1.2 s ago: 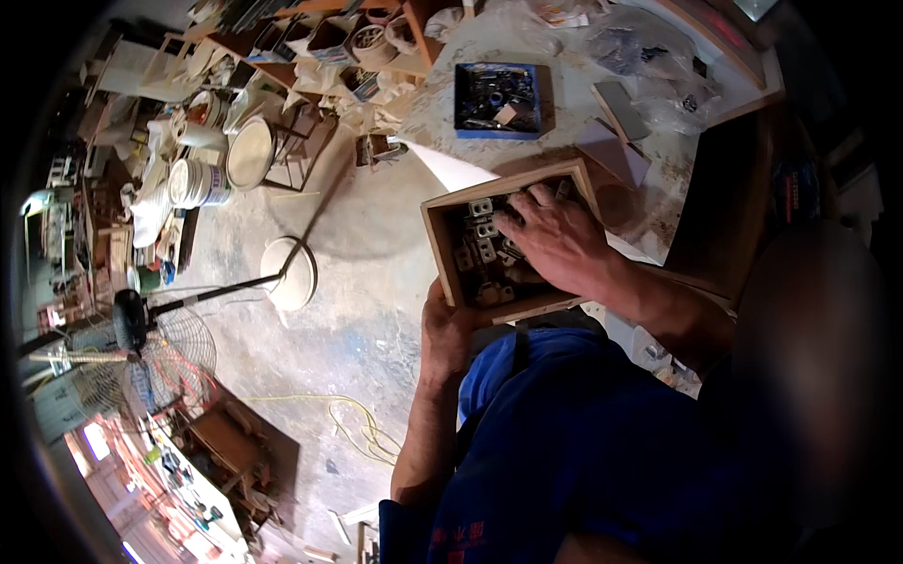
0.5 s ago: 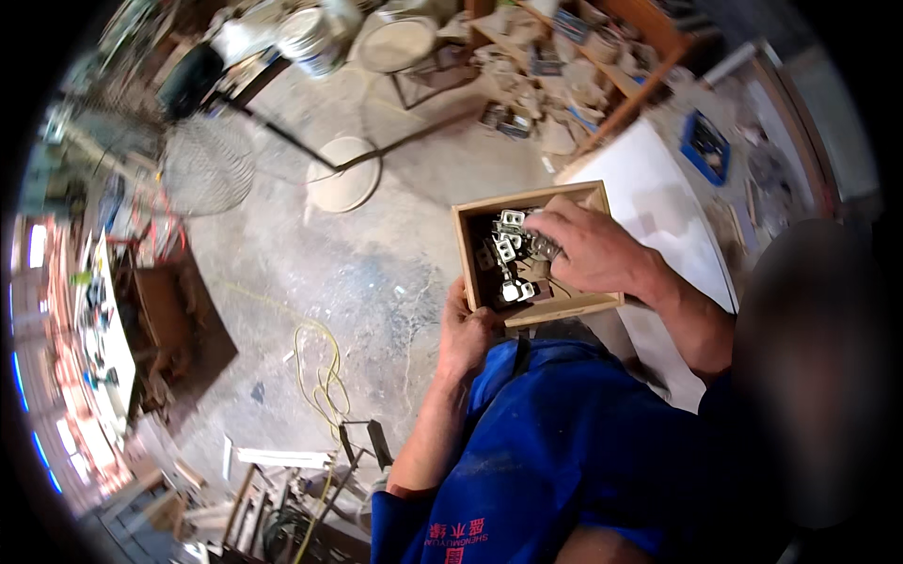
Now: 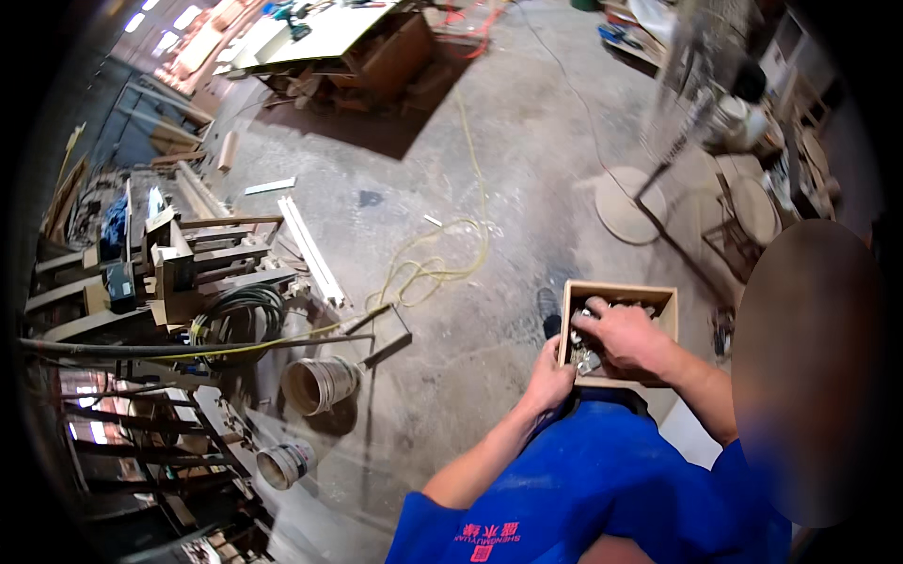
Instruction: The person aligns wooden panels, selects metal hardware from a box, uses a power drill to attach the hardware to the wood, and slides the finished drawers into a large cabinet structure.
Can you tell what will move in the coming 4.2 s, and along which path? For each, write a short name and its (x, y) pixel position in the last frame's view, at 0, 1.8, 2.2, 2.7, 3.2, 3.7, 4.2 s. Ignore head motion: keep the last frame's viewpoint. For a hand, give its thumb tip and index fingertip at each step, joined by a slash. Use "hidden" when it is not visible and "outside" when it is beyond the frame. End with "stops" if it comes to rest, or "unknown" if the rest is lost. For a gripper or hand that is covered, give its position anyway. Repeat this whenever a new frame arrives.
small wooden hardware box: (619, 334) (298, 51) (315, 42) stops
bunch of metal hinges: (587, 338) (303, 33) (345, 19) stops
left hand: (574, 370)/(577, 337) (286, 75)/(290, 70) (305, 59)/(310, 56) (275, 72)/(281, 75) (245, 70)/(249, 71) (237, 44)/(240, 45) (269, 18)/(271, 18)
right hand: (610, 353)/(587, 325) (306, 31)/(310, 24) (349, 14)/(350, 15) (357, 6)/(361, 7) (261, 49)/(262, 49) (254, 51)/(257, 49) (260, 50)/(265, 46)

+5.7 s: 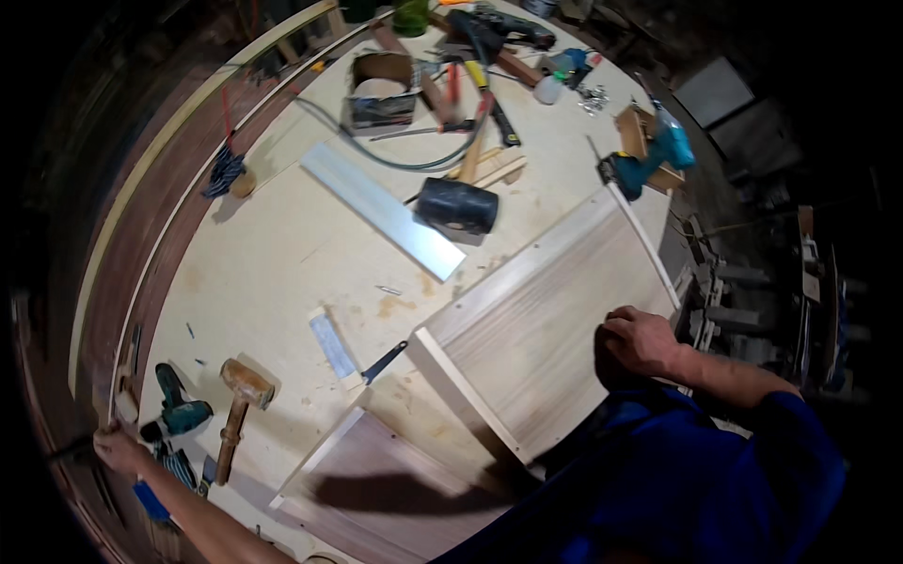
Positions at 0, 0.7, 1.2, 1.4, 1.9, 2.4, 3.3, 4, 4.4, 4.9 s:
teal cordless drill with black chuck: (176, 406) (166, 439) (163, 440) (167, 427) (179, 387) (612, 330) (758, 279) (735, 230) (723, 185) (732, 161)
left hand: (100, 428)/(107, 421) (199, 444)/(181, 442) (170, 432)/(180, 442) (169, 429)/(178, 435) (184, 424)/(195, 422) (694, 388)/(661, 409) (753, 213)/(754, 221) (717, 171)/(729, 182) (708, 143)/(717, 152) (739, 143)/(737, 139)
right hand: (617, 343)/(612, 327) (615, 342)/(607, 322) (609, 342)/(603, 323) (611, 347)/(607, 328) (569, 380)/(547, 354) (654, 351)/(658, 283) (764, 298)/(768, 269) (749, 244)/(733, 232) (742, 200)/(724, 190) (755, 175)/(734, 164)

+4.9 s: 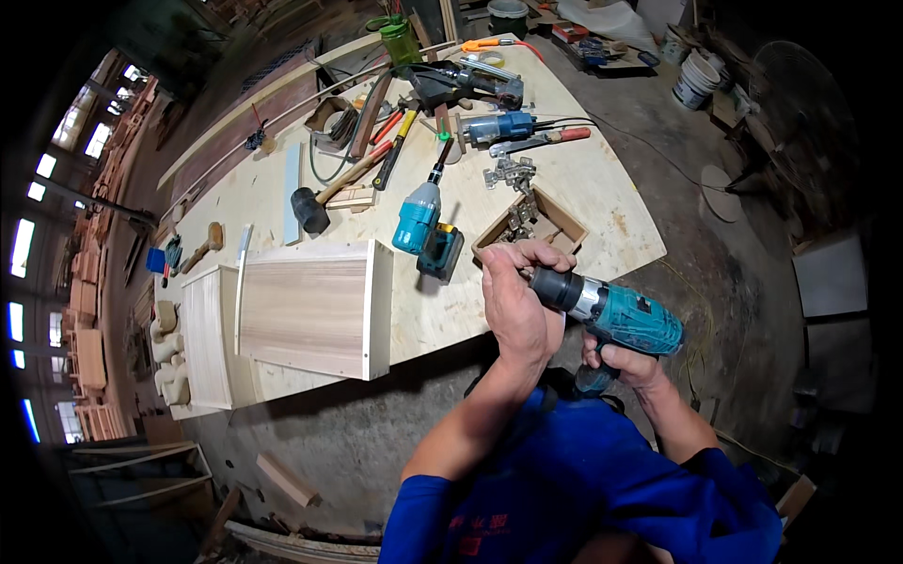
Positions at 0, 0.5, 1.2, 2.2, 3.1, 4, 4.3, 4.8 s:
teal cordless drill with black chuck: (618, 316) (599, 307) (565, 251) (577, 252) (580, 271) (591, 272) (596, 302) (624, 288)
left hand: (485, 249)/(538, 254) (464, 253)/(507, 259) (420, 222)/(465, 221) (438, 232)/(476, 223) (450, 233)/(491, 233) (493, 219)/(510, 227) (534, 245)/(536, 255) (517, 275)/(515, 273)
right hand: (611, 354)/(592, 315) (587, 340)/(574, 304) (566, 289)/(547, 270) (573, 293)/(564, 266) (570, 306)/(556, 277) (580, 296)/(572, 245) (598, 318)/(581, 269) (628, 305)/(623, 264)

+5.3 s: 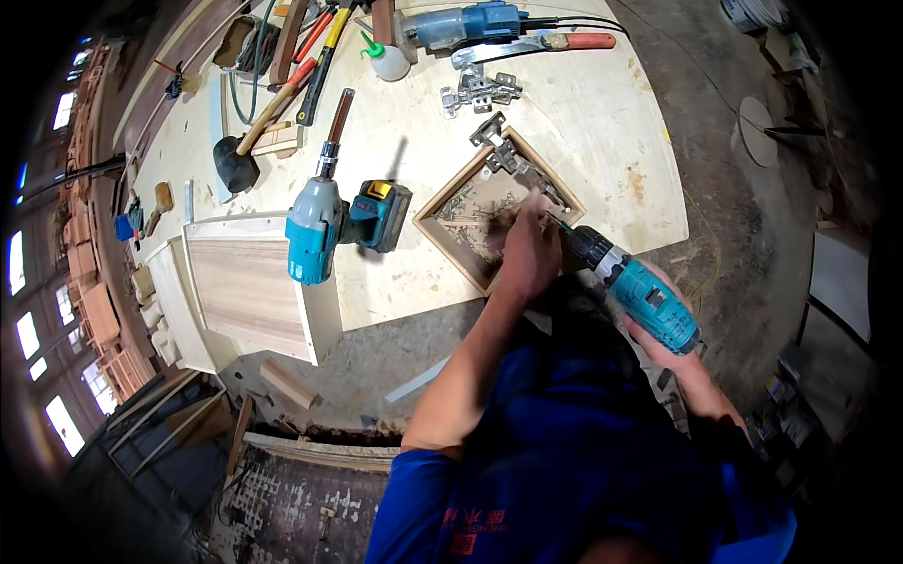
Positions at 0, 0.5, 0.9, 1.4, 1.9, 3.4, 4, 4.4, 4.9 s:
teal cordless drill with black chuck: (642, 293) (640, 287) (649, 285) (646, 290) (646, 282) (642, 287) (637, 289) (609, 296) (431, 380)
left hand: (550, 224)/(544, 198) (494, 231)/(479, 223) (499, 253)/(500, 238) (470, 212)/(466, 210) (488, 236)/(481, 231) (453, 235)/(448, 232) (492, 209)/(484, 217) (459, 286)/(455, 285) (308, 387)/(309, 366)
right hand: (634, 315)/(641, 265) (632, 306)/(639, 256) (641, 309)/(657, 257) (637, 308)/(646, 261) (639, 307)/(646, 264) (636, 305)/(641, 258) (630, 310)/(634, 258) (604, 324)/(601, 261) (434, 409)/(414, 353)

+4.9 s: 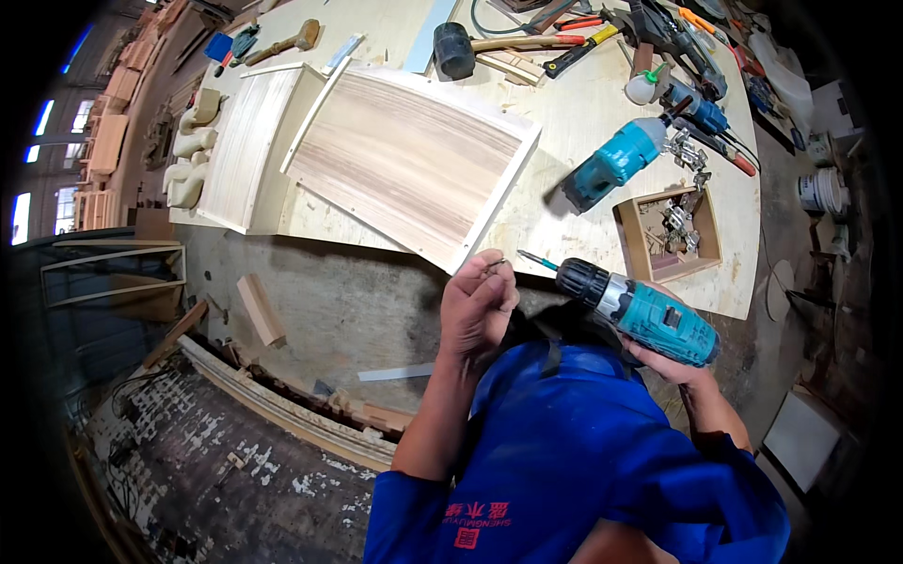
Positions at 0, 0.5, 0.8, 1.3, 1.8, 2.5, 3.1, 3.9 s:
teal cordless drill with black chuck: (649, 316) (651, 290) (647, 279) (645, 262) (629, 196) (606, 89) (578, 110) (576, 108)
small dark screw: (497, 264) (520, 264) (512, 245) (493, 212) (470, 161) (484, 133) (502, 129) (523, 121)
left hand: (501, 275)/(505, 255) (513, 264)/(518, 263) (497, 242)/(505, 235) (480, 211)/(496, 202) (465, 156)/(473, 150) (479, 127)/(484, 116) (503, 128)/(515, 124) (529, 121)/(530, 114)
right hand: (637, 347)/(639, 288) (638, 330)/(634, 276) (647, 315)/(635, 250) (656, 294)/(638, 222) (646, 216)/(618, 150) (627, 110)/(601, 80) (603, 99)/(562, 79) (596, 117)/(565, 81)

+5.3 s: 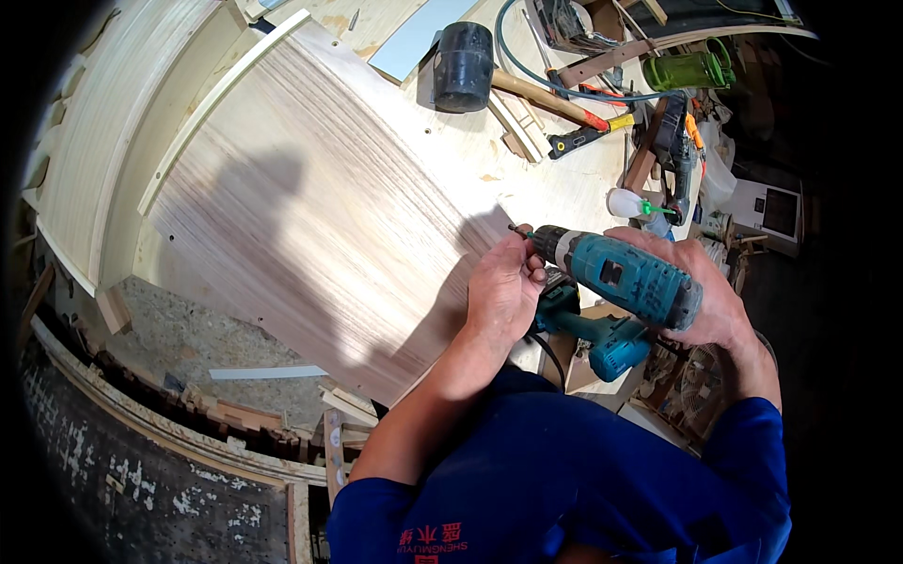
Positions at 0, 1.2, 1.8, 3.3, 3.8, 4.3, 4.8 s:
teal cordless drill with black chuck: (621, 276) (608, 273) (605, 269) (600, 205) (590, 187) (563, 106) outside
small dark screw: hidden hidden hidden (398, 180) (394, 169) (383, 95) (349, 49)
left hand: (523, 237)/(534, 229) (522, 242)/(541, 230) (516, 235)/(536, 228) (372, 178)/(406, 158) (372, 153)/(383, 161) (362, 86)/(377, 89) (374, 44)/(373, 29)
right hand: (642, 315)/(612, 239) (624, 310)/(598, 229) (642, 293)/(600, 227) (604, 274)/(593, 187) (594, 256)/(579, 175) (567, 168)/(554, 131) (490, 32)/(463, 2)

